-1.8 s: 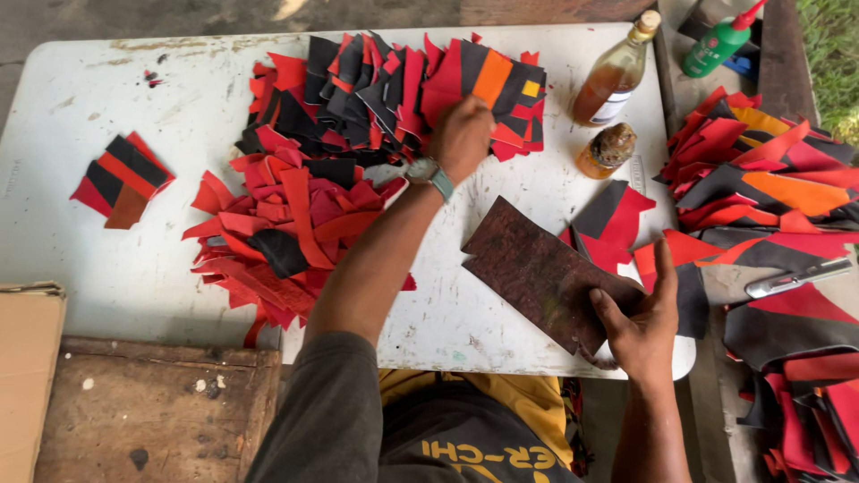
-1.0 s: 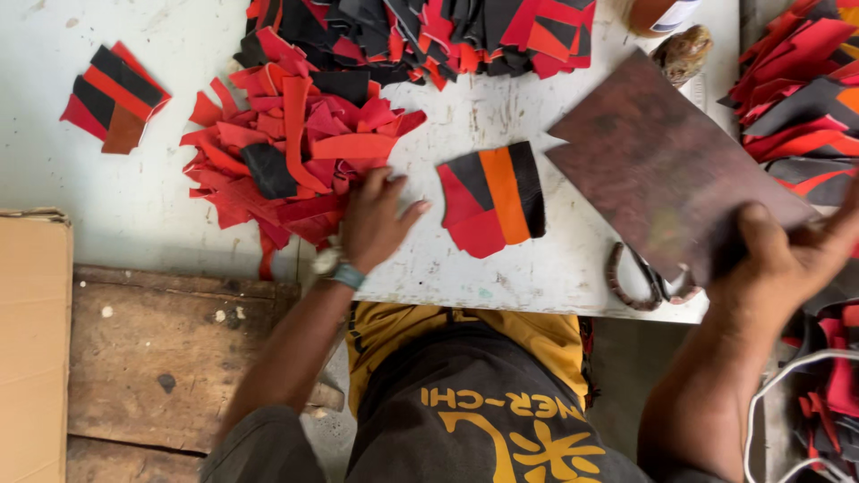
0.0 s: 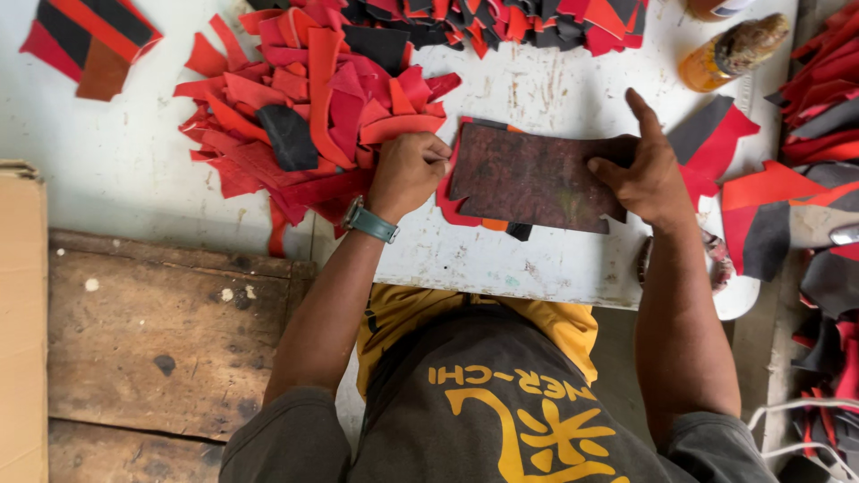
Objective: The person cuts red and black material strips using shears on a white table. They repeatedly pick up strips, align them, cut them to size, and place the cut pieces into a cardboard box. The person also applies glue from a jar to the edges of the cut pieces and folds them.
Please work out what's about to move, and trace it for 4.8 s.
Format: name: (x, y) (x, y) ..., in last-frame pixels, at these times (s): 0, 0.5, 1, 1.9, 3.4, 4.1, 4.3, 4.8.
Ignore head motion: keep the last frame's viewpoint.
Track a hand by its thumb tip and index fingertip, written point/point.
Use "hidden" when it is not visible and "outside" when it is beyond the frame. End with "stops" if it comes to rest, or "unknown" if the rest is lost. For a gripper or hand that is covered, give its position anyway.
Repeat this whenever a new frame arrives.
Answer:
dark brown rectangular template: (540, 178) (529, 177) (509, 171) (504, 138) (407, 83) (387, 114) (392, 107) (520, 158)
red and black patchwork piece: (706, 148) (706, 148) (706, 148) (706, 148) (688, 143) (838, 106) (596, 176) (603, 198)
left hand: (447, 164)/(446, 154) (435, 164)/(429, 157) (441, 150)/(433, 138) (431, 152)/(424, 129) (341, 124)/(321, 109) (337, 145)/(318, 131) (341, 148)/(324, 131) (461, 157)/(443, 155)
right hand: (593, 165)/(634, 90) (585, 164)/(628, 87) (578, 172)/(658, 96) (697, 210)/(781, 170) (679, 162)/(790, 74) (835, 131)/outside (610, 157)/(662, 91) (625, 171)/(675, 108)

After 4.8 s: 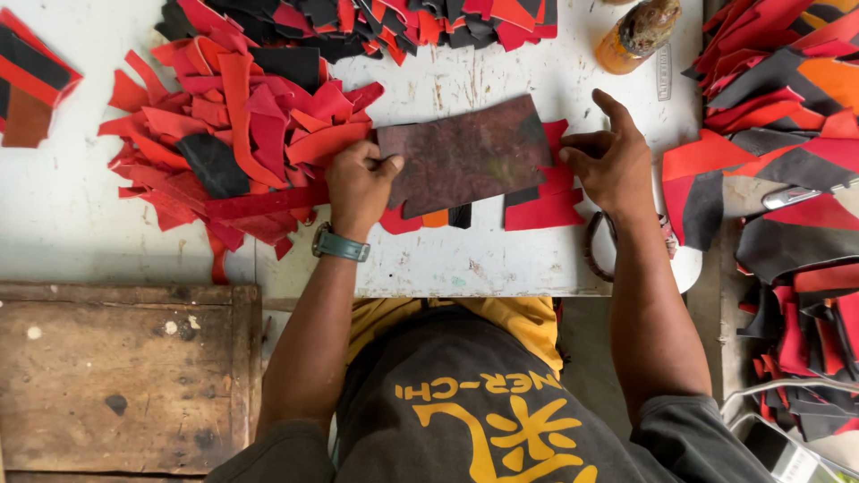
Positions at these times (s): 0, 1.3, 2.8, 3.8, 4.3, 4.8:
dark brown rectangular template: (463, 157) (462, 169) (461, 177) (470, 178) (467, 179) (461, 181)
red and black patchwork piece: (548, 188) (552, 177) (545, 173) (547, 166) (547, 163) (546, 173)
left hand: (405, 162)/(387, 162) (389, 196)/(379, 171) (380, 205)/(373, 175) (386, 201)/(387, 174) (391, 201)/(381, 172) (386, 203)/(373, 174)
right hand: (565, 159)/(604, 92) (556, 228)/(607, 133) (544, 229)/(591, 149) (550, 225)/(584, 159) (546, 223)/(584, 157) (554, 227)/(595, 159)

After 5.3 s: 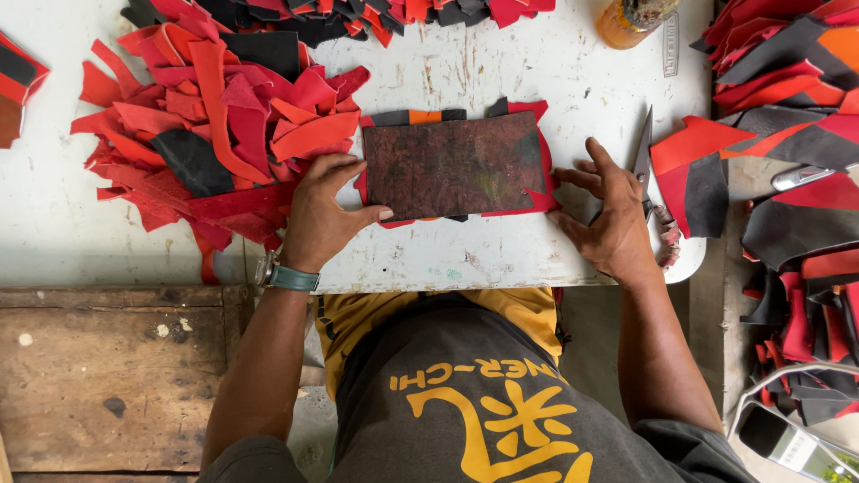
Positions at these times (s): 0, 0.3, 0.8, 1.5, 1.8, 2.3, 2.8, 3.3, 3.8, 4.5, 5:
dark brown rectangular template: (452, 166) (453, 166) (452, 166) (452, 166) (452, 166) (449, 166) (447, 162) (437, 164) (428, 169) (434, 163) (438, 160)
red and black patchwork piece: (544, 161) (510, 149) stops
left hand: (387, 215)/(362, 166) (387, 216)/(363, 165) (387, 213)/(363, 163) (386, 213)/(360, 163) (385, 213)/(360, 163) (387, 208)/(361, 158) (343, 195)/(334, 171) (127, 158)/(106, 145) (101, 185)/(80, 180) (114, 65)/(114, 59) outside
right hand: (552, 218)/(593, 140) (552, 221)/(590, 142) (553, 221)/(587, 144) (551, 220)/(587, 142) (549, 219)/(587, 142) (532, 201)/(537, 126) (516, 185)/(503, 114) (446, 166)/(445, 144) (410, 181)/(400, 117) (434, 179)/(428, 124) (454, 181)/(454, 138)

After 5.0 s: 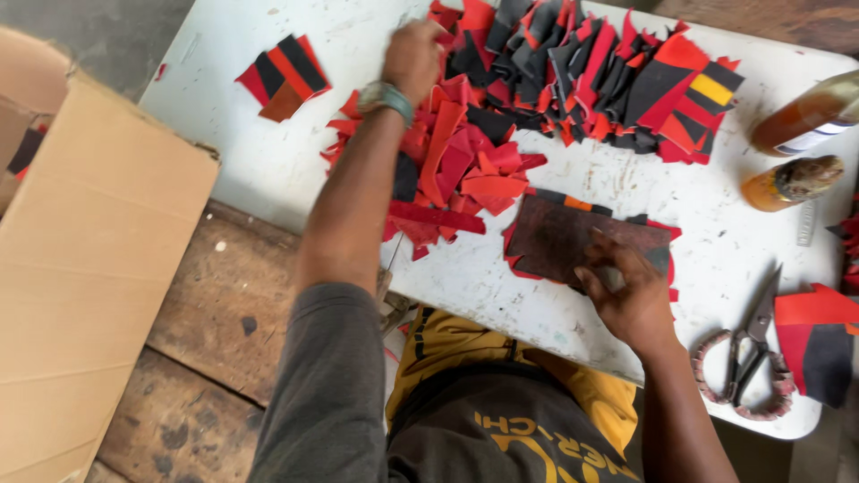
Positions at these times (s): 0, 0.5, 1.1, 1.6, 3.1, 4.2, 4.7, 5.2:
long red leather strip: hidden (380, 22) (343, 69) (594, 221) (603, 268) (583, 275) (593, 274) (594, 275)
shears with wrapped handles: (754, 338) (754, 338) (754, 338) (754, 338) (754, 338) (754, 338) (742, 368) (747, 399)
wide red-orange leather scrap: hidden (417, 59) (421, 191) (431, 195) stops
left hand: (443, 34)/(451, 17) outside (317, 49)/(317, 44) (543, 235)/(532, 233) (582, 318)/(566, 300) (577, 296)/(597, 262) (580, 300)/(606, 261) (579, 298)/(610, 259)
right hand: (583, 273)/(597, 239) (550, 197)/(599, 142) (403, 204)/(439, 95) (644, 202)/(675, 142) (622, 226)/(633, 186) (724, 290)/(763, 264) (716, 406)/(772, 396) (746, 454)/(749, 398)

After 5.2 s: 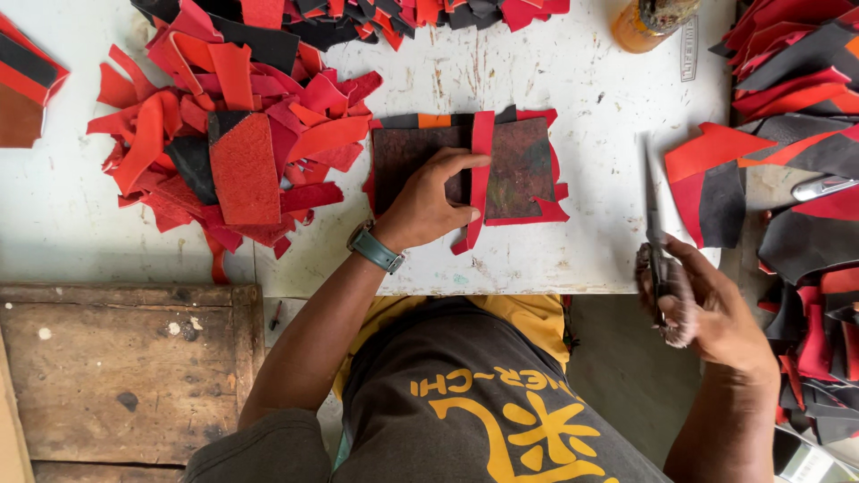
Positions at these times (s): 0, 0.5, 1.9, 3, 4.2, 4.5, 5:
long red leather strip: (479, 181) (479, 185) (581, 145) (572, 111) (563, 143) (559, 157) (566, 173)
shears with wrapped handles: (658, 248) (646, 277) (694, 221) (577, 250) (571, 254) (570, 258) (575, 261)
left hand: (472, 211)/(489, 158) (475, 213)/(484, 158) (570, 198)/(598, 155) (559, 166)/(579, 95) (555, 201)/(568, 140) (549, 186)/(569, 127) (550, 199)/(569, 146)
right hand: (661, 303)/(661, 244) (629, 305)/(603, 281) (594, 219)/(626, 186) (530, 254)/(531, 224) (533, 240)/(523, 240) (528, 249)/(523, 238) (535, 243)/(525, 243)

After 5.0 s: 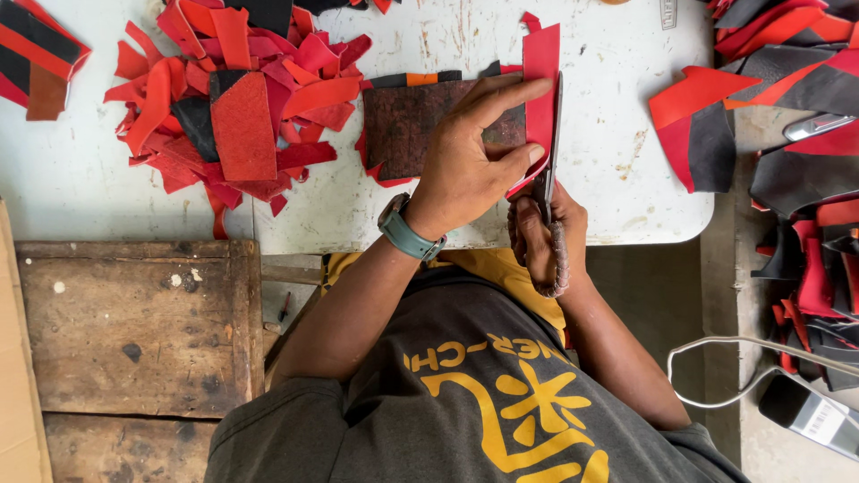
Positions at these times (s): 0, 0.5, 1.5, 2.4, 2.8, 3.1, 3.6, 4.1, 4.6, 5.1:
dark brown rectangular template: (429, 129) (429, 129) (429, 129) (429, 129) (446, 121) (448, 122) (454, 131) (446, 136) (470, 165) (457, 164)
red and black patchwork piece: (505, 68) (505, 68) (505, 68) (505, 68) (526, 148) (524, 143) (519, 143) (521, 125) (572, 74) (504, 174)
long red leather strip: (541, 105) (550, 143) (477, 103) (472, 103) (472, 103) (475, 101) (477, 104) (463, 105) (478, 117) hidden
shears with wrapped handles: (549, 181) (566, 171) (624, 120) (630, 126) stops
glue-crusted brown jar stopper: outside outside outside outside (433, 10) stops
left hand: (532, 142)/(544, 80) (544, 183)/(560, 105) (468, 138)/(476, 83) outside (451, 40)/outside (469, 116)/(451, 65) (485, 116)/(472, 80) (475, 109)/(459, 93) (498, 123)/(486, 105) (418, 104)/(406, 97)
right hand: (525, 198)/(515, 200) (520, 191)/(517, 175) (636, 162)/(687, 115) (587, 31)/outside (505, 140)/(523, 58) (510, 128)/(528, 66) (530, 118)/(528, 80) (535, 116)/(540, 77) (627, 67)/(624, 51) (542, 147)/(540, 128)

